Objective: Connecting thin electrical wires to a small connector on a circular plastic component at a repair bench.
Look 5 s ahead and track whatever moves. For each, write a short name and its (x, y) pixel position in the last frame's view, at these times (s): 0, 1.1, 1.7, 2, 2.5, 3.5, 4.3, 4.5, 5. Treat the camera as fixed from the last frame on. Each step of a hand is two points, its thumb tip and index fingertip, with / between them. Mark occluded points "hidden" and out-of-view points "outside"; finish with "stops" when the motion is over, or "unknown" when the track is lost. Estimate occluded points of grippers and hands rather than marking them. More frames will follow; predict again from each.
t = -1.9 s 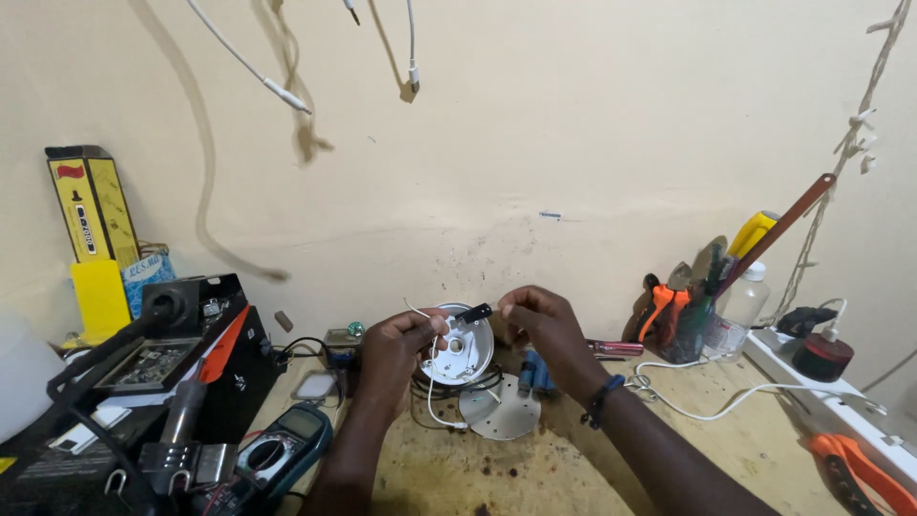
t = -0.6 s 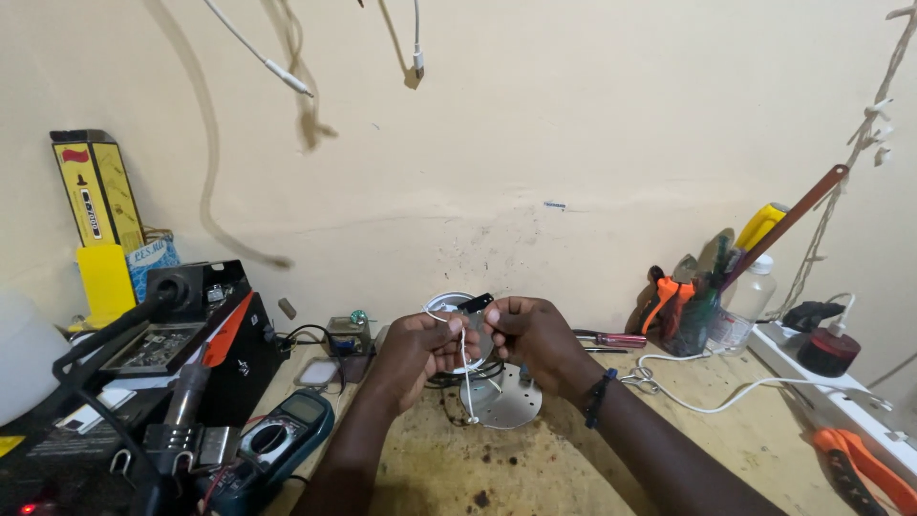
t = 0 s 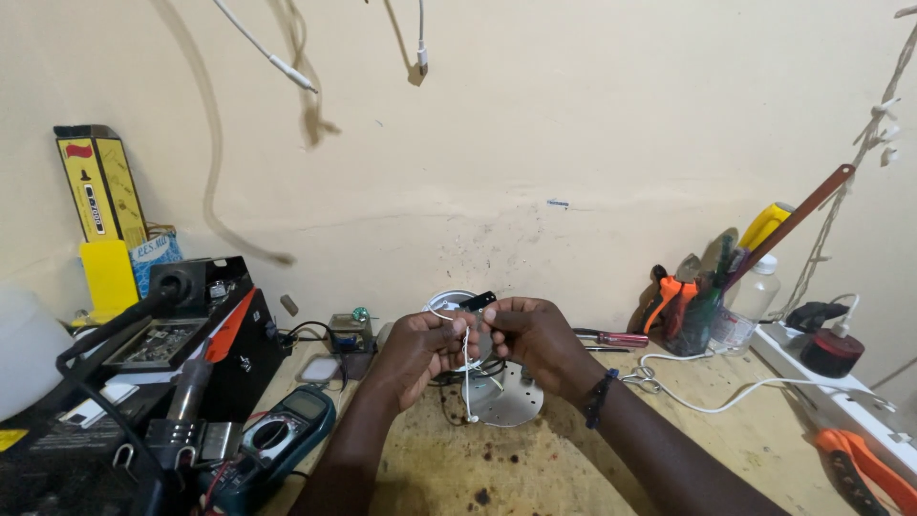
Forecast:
left hand: (461, 322)/(473, 319) (461, 324)/(472, 317) (463, 322)/(474, 319) (463, 319)/(473, 319) (462, 320)/(467, 315) (456, 311)/(460, 297) stops
right hand: (485, 315)/(482, 316) (486, 317)/(483, 318) (481, 322)/(479, 320) (478, 325)/(475, 319) (483, 326)/(476, 324) (484, 294)/(475, 332) (487, 296)/(467, 315) (480, 300)/(466, 333) (479, 330)/(481, 334)

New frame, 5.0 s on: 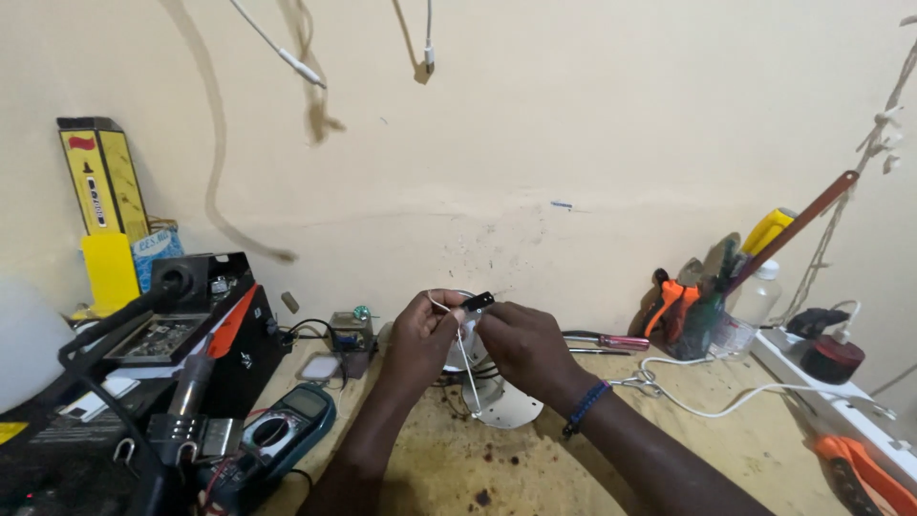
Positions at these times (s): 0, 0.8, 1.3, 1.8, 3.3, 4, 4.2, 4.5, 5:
short white USB cable: (466, 355) (475, 360) (473, 352) (474, 359) (435, 358) (450, 333) (454, 332) (460, 333) (449, 341)
left hand: (459, 314)/(461, 302) (471, 327)/(471, 316) (459, 316)/(462, 303) (468, 324)/(470, 311) (460, 301)/(455, 299) (473, 326)/(464, 316) (473, 326)/(469, 319) (470, 327)/(474, 323) (472, 336)/(471, 331)
right hand: (479, 330)/(481, 334) (480, 334)/(480, 340) (504, 289)/(481, 329) (481, 338)/(475, 339) (486, 325)/(484, 325) stops

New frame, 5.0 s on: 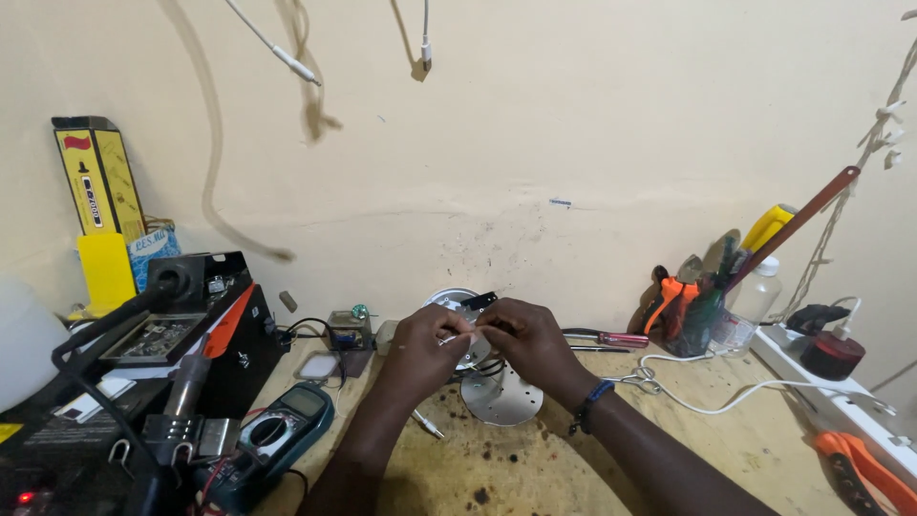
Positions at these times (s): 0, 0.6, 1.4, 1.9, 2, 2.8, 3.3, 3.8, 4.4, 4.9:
short white USB cable: (449, 340) (447, 332) (430, 407) (427, 413) (422, 412) (428, 409) (418, 393) (416, 398) (421, 405) (420, 391)
left hand: (471, 334)/(471, 329) (461, 326)/(468, 321) (462, 318)/(473, 312) (466, 331)/(475, 326) (463, 333)/(468, 329) (458, 323)/(466, 325) (460, 337)/(469, 336) (456, 321)/(459, 321) (471, 336)/(470, 330) (463, 328)/(461, 336)
right hand: (480, 328)/(476, 324) (479, 321)/(476, 329) (485, 310)/(479, 334) (483, 344)/(467, 328) (473, 337)/(471, 344) (479, 322)/(474, 338) (480, 336)/(477, 340) (484, 301)/(471, 330) (478, 326)/(473, 330) (481, 338)/(488, 353)

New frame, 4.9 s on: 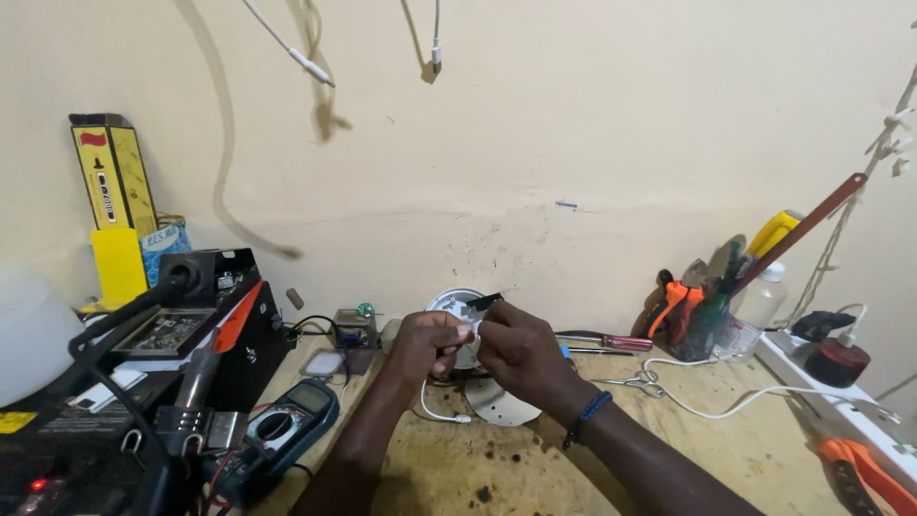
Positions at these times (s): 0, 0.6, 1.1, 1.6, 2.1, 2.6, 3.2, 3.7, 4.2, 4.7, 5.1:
short white USB cable: (424, 390) (427, 379) (435, 393) (434, 398) (426, 392) (430, 396) (429, 391) (445, 388) (439, 390) (435, 393) (451, 330)
left hand: (468, 328)/(465, 337) (468, 327)/(473, 333) (462, 317)/(473, 310) (472, 324)/(480, 330) (459, 321)/(465, 324) (464, 324)/(474, 321) (463, 322)/(471, 320) (464, 314)/(474, 305) (469, 324)/(474, 321) stops
right hand: (486, 338)/(492, 354) (487, 331)/(488, 349) (490, 302)/(472, 329) (467, 343)/(486, 353) (491, 317)/(492, 315) (478, 337)/(486, 338) (484, 324)/(489, 327) (493, 308)/(484, 332) (478, 340)/(490, 344) (487, 313)/(479, 318) (490, 311)/(478, 330)

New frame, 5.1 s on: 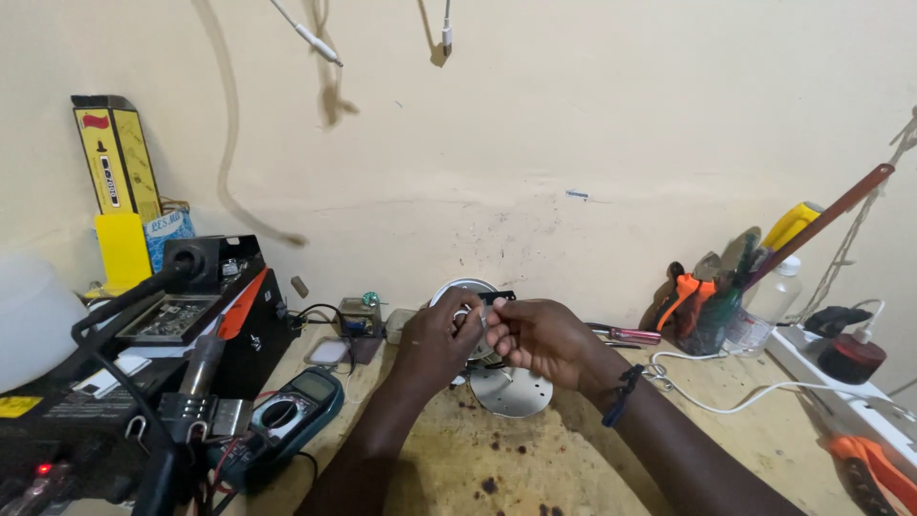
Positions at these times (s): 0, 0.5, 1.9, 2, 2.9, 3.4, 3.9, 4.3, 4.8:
short white USB cable: (458, 321) (454, 320) (431, 377) (452, 382) (461, 323) (435, 369) (432, 364) (427, 295) (416, 296)
left hand: (477, 315)/(478, 308) (475, 311)/(477, 310) (467, 307)/(471, 306) (470, 313)/(477, 305) (475, 314)/(485, 310) (478, 313)/(483, 310) (463, 303)/(474, 296) (440, 293)/(444, 287) (440, 286)/(439, 276)
right hand: (498, 302)/(486, 322) (487, 315)/(483, 321) (502, 300)/(486, 302) (504, 297)/(485, 312) (492, 313)/(491, 316) (505, 308)/(504, 312) (509, 290)/(502, 296) (602, 303)/(597, 301) (587, 364)/(600, 354)

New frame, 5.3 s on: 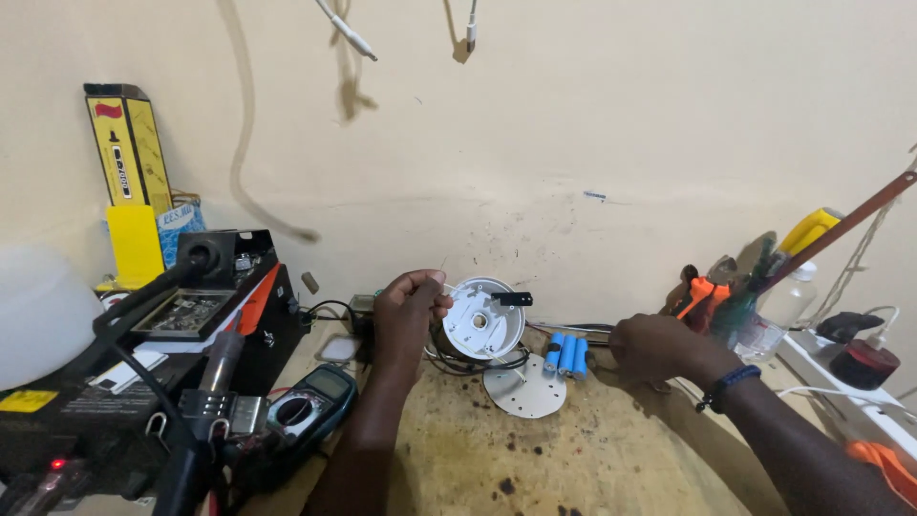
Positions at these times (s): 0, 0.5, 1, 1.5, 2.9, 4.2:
short white USB cable: (438, 295) (419, 306) (429, 307) (434, 315) (440, 340) (386, 279)
small metal scissors: (613, 371) (591, 335) (498, 264) (489, 290) (494, 311) (658, 366)
left hand: (438, 279)/(442, 277) (427, 276)/(435, 275) (432, 280)/(446, 278) (443, 287)/(454, 282) (460, 291)/(465, 291) (375, 262)/(377, 262)
right hand: (620, 371)/(624, 365) (607, 340)/(621, 333) (499, 276)/(490, 265) (498, 316)/(477, 285) (507, 322)/(482, 309) (423, 295)/(427, 304)

